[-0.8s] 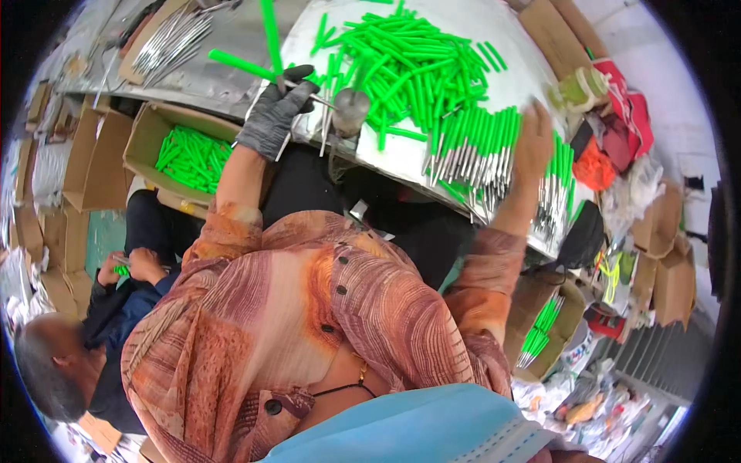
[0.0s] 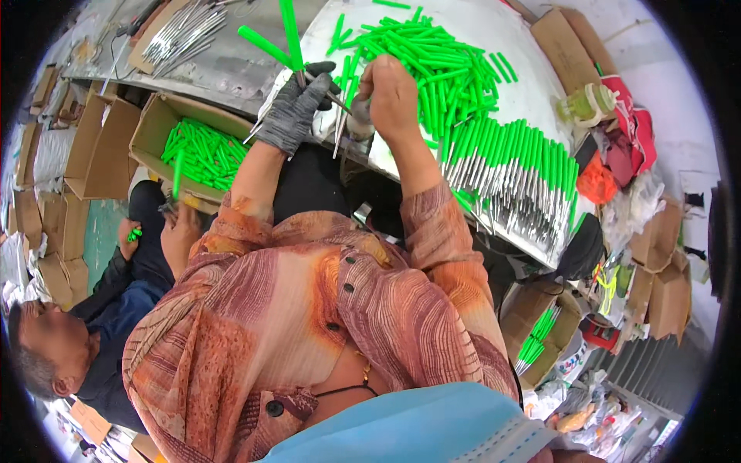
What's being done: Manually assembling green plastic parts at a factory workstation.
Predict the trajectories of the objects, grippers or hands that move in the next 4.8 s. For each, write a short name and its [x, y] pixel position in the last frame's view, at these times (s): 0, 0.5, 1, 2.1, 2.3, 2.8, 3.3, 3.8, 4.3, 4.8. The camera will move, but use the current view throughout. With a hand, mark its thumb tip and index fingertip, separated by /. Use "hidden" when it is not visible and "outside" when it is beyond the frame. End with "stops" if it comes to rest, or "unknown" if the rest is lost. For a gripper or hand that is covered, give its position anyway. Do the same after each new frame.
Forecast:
green-handled metal rod: [373, 83] [576, 132] [562, 170] hidden hidden hidden hidden hidden hidden hidden
green-handled metal rod: [298, 64] [293, 61] [323, 68] [372, 93] [383, 80] [591, 188] hidden hidden hidden hidden
green-handled metal rod: [292, 65] [284, 63] [313, 67] [288, 72] [310, 68] [360, 80] [378, 81] [386, 79] [378, 87] [526, 110]
bunch of green-handled metal rods: hidden hidden hidden hidden hidden hidden [317, 91] [317, 91] [317, 91] [295, 90]
left hand: [327, 77]/[333, 69] [330, 73]/[333, 64] [344, 80]/[345, 71] [327, 66]/[338, 69] [352, 67]/[354, 64] [378, 100]/[355, 75] [308, 94]/[294, 72] [319, 109]/[290, 84] [331, 127]/[305, 94] [307, 120]/[274, 78]
right hand: [379, 64]/[367, 82] [569, 137]/[574, 124] [568, 161]/[572, 161] [379, 60]/[364, 68] [389, 73]/[388, 56] [593, 181]/[593, 176] [569, 166]/[573, 165] [390, 45]/[372, 53] [378, 65]/[363, 76] [529, 109]/[538, 103]

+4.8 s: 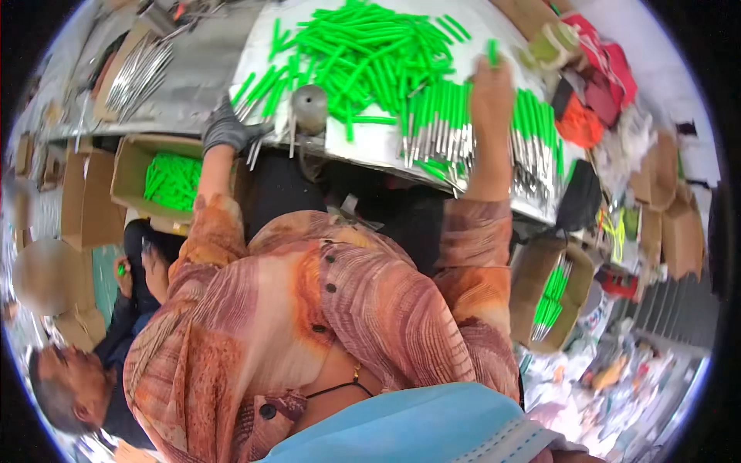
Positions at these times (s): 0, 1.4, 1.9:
bunch of green-handled metal rods: [255, 98] [256, 70] [248, 90]
green-handled metal rod: hidden [284, 44] [387, 54]
left hand: [269, 124]/[230, 91] [278, 81]/[289, 77] [278, 96]/[290, 94]
right hand: [486, 62]/[497, 54] [354, 62]/[365, 41] [392, 41]/[459, 17]

